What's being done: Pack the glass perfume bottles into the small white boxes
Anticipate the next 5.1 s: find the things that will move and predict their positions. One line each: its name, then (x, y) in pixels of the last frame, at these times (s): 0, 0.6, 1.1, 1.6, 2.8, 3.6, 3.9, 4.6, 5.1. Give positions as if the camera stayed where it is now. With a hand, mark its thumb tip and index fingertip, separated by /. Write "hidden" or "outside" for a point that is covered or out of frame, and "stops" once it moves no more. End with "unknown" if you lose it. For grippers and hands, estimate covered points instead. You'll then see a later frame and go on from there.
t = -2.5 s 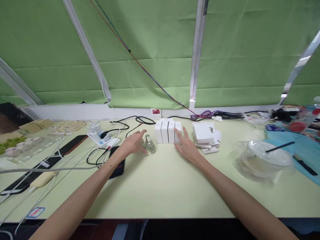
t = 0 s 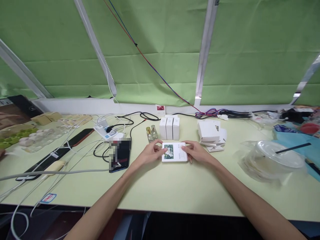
glass perfume bottle with silver cap: hidden hidden hidden hidden hidden (158, 151) (156, 152) (140, 150) (138, 140)
white cardboard insert: hidden hidden hidden hidden hidden hidden (160, 156) (152, 154) (152, 154)
left hand: (168, 149)/(164, 147) (168, 149)/(162, 147) (163, 140)/(159, 141) (165, 154)/(165, 150) (165, 159)/(166, 152) (160, 154)/(159, 152) (155, 154)/(153, 155) (138, 145)/(135, 146) (139, 133)/(137, 135)
right hand: (180, 147)/(179, 146) (183, 144)/(181, 145) (190, 145)/(185, 144) (178, 158)/(176, 144) (179, 161)/(177, 145) stops

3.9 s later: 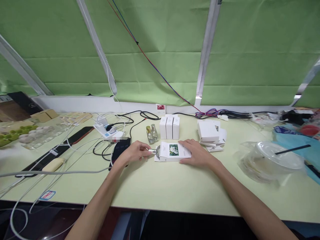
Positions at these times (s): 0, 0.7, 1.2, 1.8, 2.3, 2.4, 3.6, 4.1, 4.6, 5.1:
white box with green picture: (177, 151) (178, 151) (178, 151) (177, 151) (180, 143) (181, 142) (180, 145) (179, 146) (181, 147) (182, 146)
glass perfume bottle with silver cap: (156, 151) (140, 149) (138, 138) (142, 136) stops
white cardboard insert: (159, 155) (152, 153) (152, 153) (156, 152) (157, 158) (158, 158) hidden (166, 150) stops
left hand: (155, 153)/(153, 154) (138, 144)/(135, 145) (139, 132)/(137, 134) (160, 151)/(160, 145) (157, 164)/(159, 154) (158, 164)/(159, 157) unknown
right hand: (181, 161)/(178, 143) (181, 161)/(177, 144) (180, 161)/(177, 144) (178, 163)/(178, 142) (180, 154)/(183, 134) (180, 152)/(184, 133) (176, 151)/(183, 144) (178, 150)/(179, 142) (178, 153)/(177, 146) (181, 145)/(182, 137)

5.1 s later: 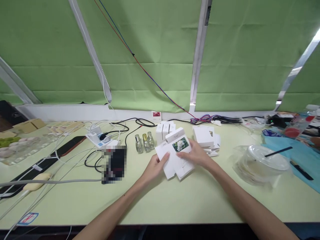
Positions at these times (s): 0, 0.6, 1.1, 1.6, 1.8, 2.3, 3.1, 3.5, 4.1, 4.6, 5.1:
white box with green picture: (180, 153) (199, 138) (191, 137) (184, 133) stops
white box with yellow picture: (172, 128) (172, 128) (172, 128) (172, 128) (172, 128) (169, 137) (161, 160) (158, 164) stops
white cardboard insert: (166, 160) (193, 142) (187, 142) (187, 145) stops
left hand: (170, 153)/(173, 153) (172, 157)/(174, 164) (175, 160)/(175, 166) (175, 160)/(175, 166) (175, 161)/(175, 166) (173, 159)/(173, 165) (159, 151)/(154, 161) (152, 156)/(143, 171) (148, 160)/(136, 168) (147, 160)/(147, 161) (139, 171)/(147, 166)
right hand: (179, 152)/(180, 144) (197, 137)/(205, 135) (189, 137)/(197, 134) (184, 131)/(190, 125) (178, 127)/(180, 121) (169, 141)/(175, 123) (166, 178)/(168, 145) (169, 161)/(167, 156) (175, 164)/(169, 156) (173, 162)/(167, 158) (164, 174)/(165, 156)

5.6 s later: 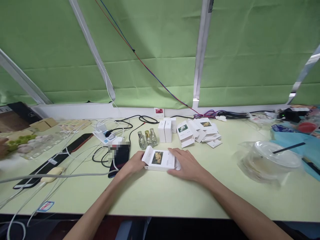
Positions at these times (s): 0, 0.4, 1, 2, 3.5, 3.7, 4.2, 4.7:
white box with yellow picture: (162, 159) (168, 159) (172, 158) (194, 140) (189, 133) (187, 130) stops
glass perfume bottle with gold cap: hidden hidden hidden (162, 162) (169, 162) (171, 165) (152, 159) (139, 157)
white cardboard insert: hidden hidden (159, 164) (156, 157) (156, 157) (156, 154) (174, 161) (177, 158)
left hand: (147, 163)/(153, 161) (155, 164)/(159, 161) (162, 159)/(163, 160) (146, 157)/(144, 159) (172, 171)/(169, 154) (173, 174)/(170, 158) (153, 167)/(151, 156) (136, 163)/(140, 156)
right hand: (169, 170)/(168, 149) (169, 174)/(170, 147) (176, 171)/(173, 146) (197, 132)/(190, 135) (175, 133)/(180, 125) (162, 149)/(161, 145) (182, 147)/(184, 151) (183, 149)/(185, 154)

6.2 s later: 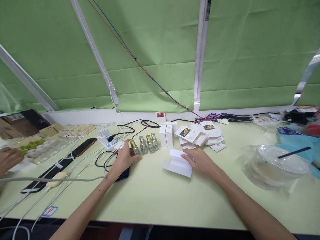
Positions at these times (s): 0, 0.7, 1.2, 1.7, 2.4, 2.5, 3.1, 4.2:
white box with red picture: (163, 136) (163, 136) (163, 137) (162, 148) (157, 159) (154, 162) (167, 171) (167, 171)
white cardboard insert: (179, 163) (177, 163) (176, 162) (182, 156) (189, 156) stops
left hand: (141, 155)/(133, 140) (160, 136)/(156, 127) (166, 137)/(164, 133) (164, 146)/(161, 145) (157, 155)/(152, 147) (151, 160)/(147, 154) (162, 164)/(157, 169) (162, 165)/(154, 180)
right hand: (183, 154)/(184, 159) (185, 151)/(183, 153) (179, 163)/(175, 158) (191, 159)/(185, 157) (174, 163)/(174, 159) (174, 164)/(174, 163) (175, 163)/(174, 162) (173, 173)/(171, 156)

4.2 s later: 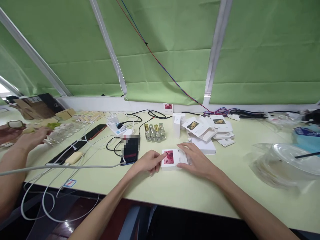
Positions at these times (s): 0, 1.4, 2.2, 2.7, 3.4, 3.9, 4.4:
left hand: (169, 153)/(160, 166) (172, 150)/(164, 157) (172, 149)/(169, 154) (171, 148)/(165, 154) (169, 148)/(162, 153) (159, 145)/(163, 149) (161, 161)/(164, 153)
right hand: (179, 162)/(177, 146) (177, 167)/(176, 144) stops

